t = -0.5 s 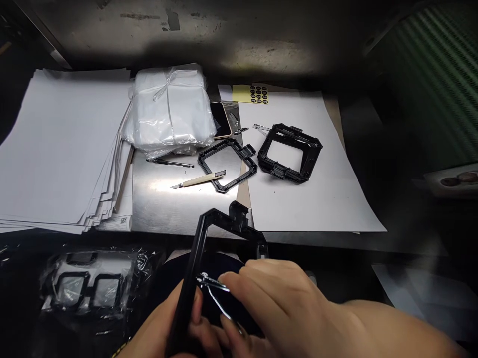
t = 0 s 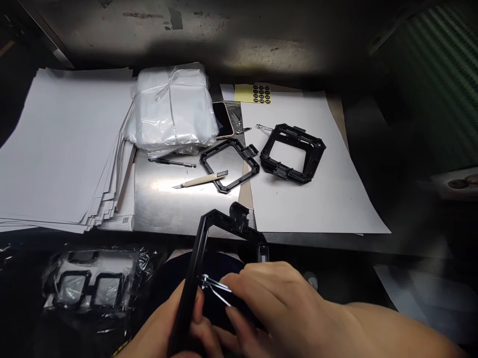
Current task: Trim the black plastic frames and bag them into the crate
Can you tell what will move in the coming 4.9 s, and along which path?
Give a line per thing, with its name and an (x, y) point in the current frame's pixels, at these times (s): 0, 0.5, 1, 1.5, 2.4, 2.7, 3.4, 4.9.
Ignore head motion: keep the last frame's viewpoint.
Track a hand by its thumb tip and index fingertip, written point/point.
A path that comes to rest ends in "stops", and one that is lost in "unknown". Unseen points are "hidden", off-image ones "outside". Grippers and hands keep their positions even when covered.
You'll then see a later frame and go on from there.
black plastic frame: hidden (220, 281) (183, 240) (168, 248) (172, 229) (167, 237) stops
metal nail clipper: (215, 288) (232, 273) (297, 204) (299, 203) (299, 203) (299, 203) (299, 203) hidden
cream-handled craft knife: (202, 180) (202, 180) (202, 180) (199, 166) (198, 201) (193, 194) stops
right hand: (235, 305)/(229, 312) (258, 277)/(247, 262) (289, 201)/(290, 191) (200, 170)/(194, 171) (208, 202)/(206, 206) (205, 197)/(202, 197) (202, 199)/(194, 203) (205, 197)/(197, 203)

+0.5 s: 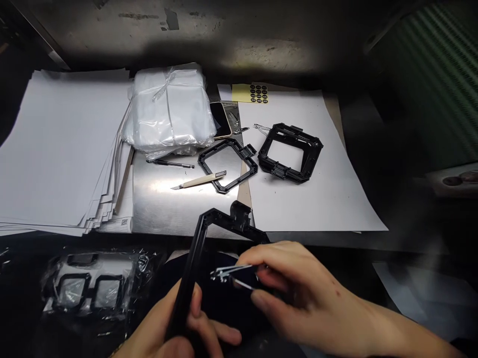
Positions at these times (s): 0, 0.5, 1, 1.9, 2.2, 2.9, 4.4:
black plastic frame: (218, 283) (182, 242) (167, 251) (171, 231) (166, 239) stops
metal nail clipper: (232, 274) (295, 203) (297, 202) (297, 202) (297, 202) (297, 202) hidden
cream-handled craft knife: (200, 180) (200, 180) (197, 168) (201, 204) (198, 197) stops
left hand: (190, 316)/(207, 305) (153, 255)/(168, 247) (138, 224)/(154, 227) (134, 227)/(146, 230) (142, 226)/(153, 230) (143, 230)/(153, 240) (144, 229)/(151, 240)
right hand: (257, 279)/(245, 264) (287, 201)/(288, 191) (198, 172)/(192, 172) (207, 203)/(205, 207) (204, 199)/(200, 198) (201, 201)/(192, 204) (203, 198)/(195, 205)

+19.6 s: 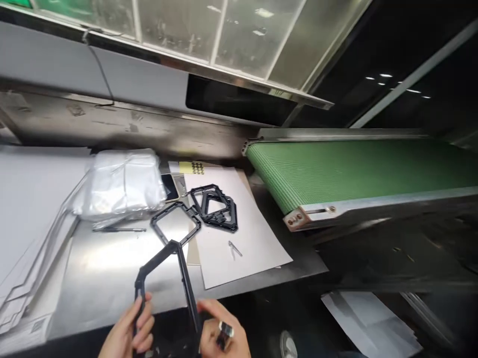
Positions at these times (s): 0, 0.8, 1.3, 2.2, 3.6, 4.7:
black plastic frame: (166, 303) (114, 337) stops
cream-handled craft knife: (224, 334) (175, 288) (167, 276) (165, 277) (174, 270) (152, 292)
left hand: (147, 294)/(152, 296) (86, 329)/(95, 331) (86, 327)/(97, 329) (93, 324)/(98, 329) (92, 325)/(92, 337) (92, 325)/(92, 335)
right hand: (206, 338)/(199, 308) (173, 283)/(165, 279) (173, 285)/(168, 275) (162, 277)/(150, 279) (170, 270)/(162, 278) (146, 295)/(154, 300)

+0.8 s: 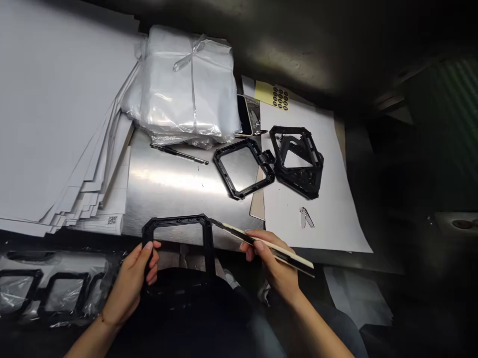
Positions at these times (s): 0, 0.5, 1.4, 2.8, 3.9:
cream-handled craft knife: (263, 247) (230, 219) (233, 222) (246, 219) (222, 235)
right hand: (256, 238)/(248, 231) (238, 231)/(232, 219) (228, 221)/(211, 217) (242, 218)/(226, 220) (214, 235)/(226, 244)

